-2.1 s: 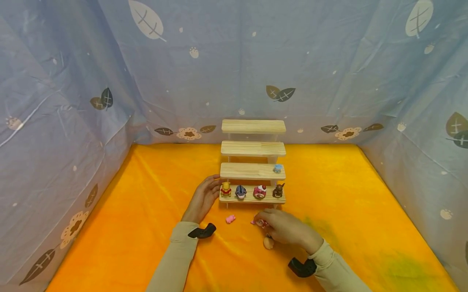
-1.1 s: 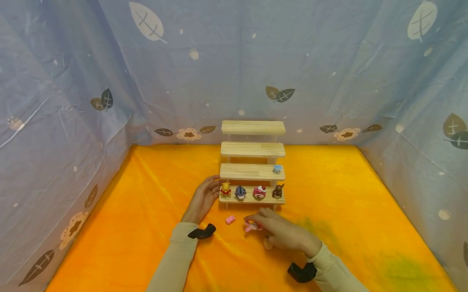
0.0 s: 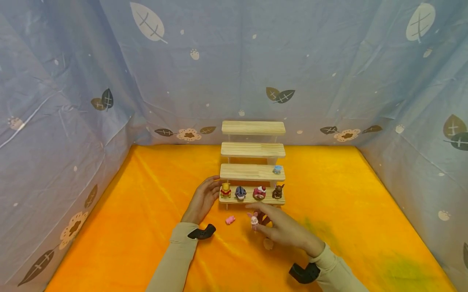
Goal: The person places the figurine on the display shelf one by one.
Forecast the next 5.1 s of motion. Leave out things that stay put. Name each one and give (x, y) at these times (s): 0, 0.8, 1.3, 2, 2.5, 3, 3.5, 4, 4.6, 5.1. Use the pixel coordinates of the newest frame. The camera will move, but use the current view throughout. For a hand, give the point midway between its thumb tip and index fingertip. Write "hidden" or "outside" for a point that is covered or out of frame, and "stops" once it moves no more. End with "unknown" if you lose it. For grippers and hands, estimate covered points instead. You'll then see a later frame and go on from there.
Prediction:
pink rabbit figurine: (254, 221) (259, 204) (264, 190) (266, 167) (266, 165) (265, 157) (262, 159) (260, 164) (261, 168) (261, 168)
right hand: (250, 220) (256, 203) (262, 190) (264, 165) (267, 158) (265, 152) (261, 153) (259, 159) (259, 163) (259, 164)

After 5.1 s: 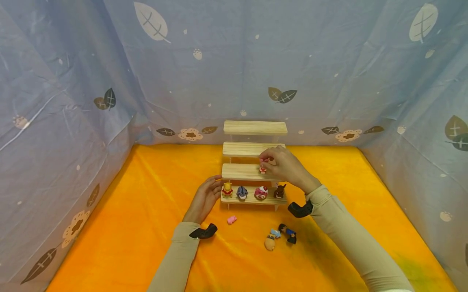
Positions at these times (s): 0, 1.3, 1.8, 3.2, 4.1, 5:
right hand: (261, 164) (253, 165) (240, 184) (220, 235) (225, 233) (231, 232)

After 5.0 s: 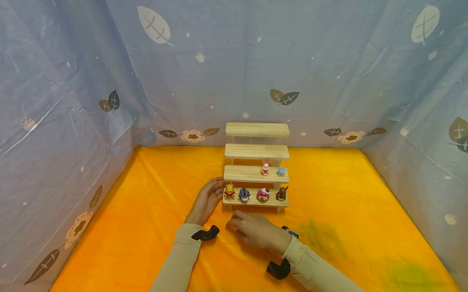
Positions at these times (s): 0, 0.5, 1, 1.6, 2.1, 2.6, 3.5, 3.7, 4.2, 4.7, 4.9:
small pink figurine: hidden hidden (236, 231) (237, 228) (238, 227) (239, 224) (243, 216) (246, 209) (247, 197) (250, 185) (251, 180)
right hand: (233, 233) (237, 232) (235, 236) (235, 234) (236, 233) (236, 228) (241, 220) (244, 213) (246, 201) (250, 188) (251, 183)

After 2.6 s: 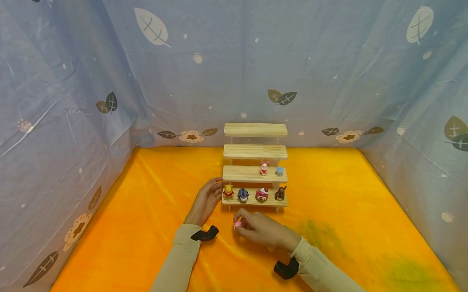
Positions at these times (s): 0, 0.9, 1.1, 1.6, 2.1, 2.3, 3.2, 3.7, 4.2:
small pink figurine: (238, 224) (242, 216) (244, 209) (246, 198) (248, 186) (250, 180) (251, 159) (249, 159) (249, 163)
right hand: (235, 228) (240, 221) (243, 213) (245, 201) (249, 189) (250, 184) (251, 160) (250, 160) (248, 165)

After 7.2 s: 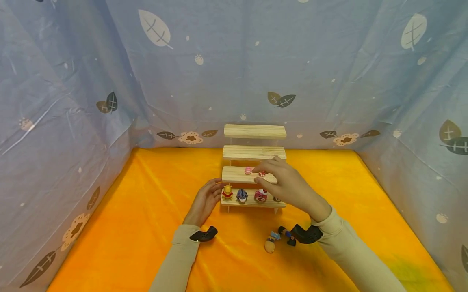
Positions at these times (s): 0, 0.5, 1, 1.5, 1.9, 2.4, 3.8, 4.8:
right hand: (255, 178) (264, 192) (266, 201) (272, 209) (278, 215) (283, 220) (277, 237) (274, 230)

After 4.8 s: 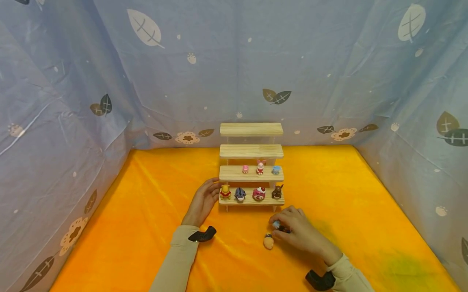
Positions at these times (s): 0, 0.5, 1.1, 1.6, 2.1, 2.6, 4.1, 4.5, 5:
small light blue figurine: (276, 225) (278, 216) (277, 214) (272, 205) (270, 192) (266, 178) (234, 151) (232, 153) (231, 158)
right hand: (272, 229) (277, 219) (276, 216) (274, 207) (271, 195) (267, 181) (234, 154) (233, 154) (231, 158)

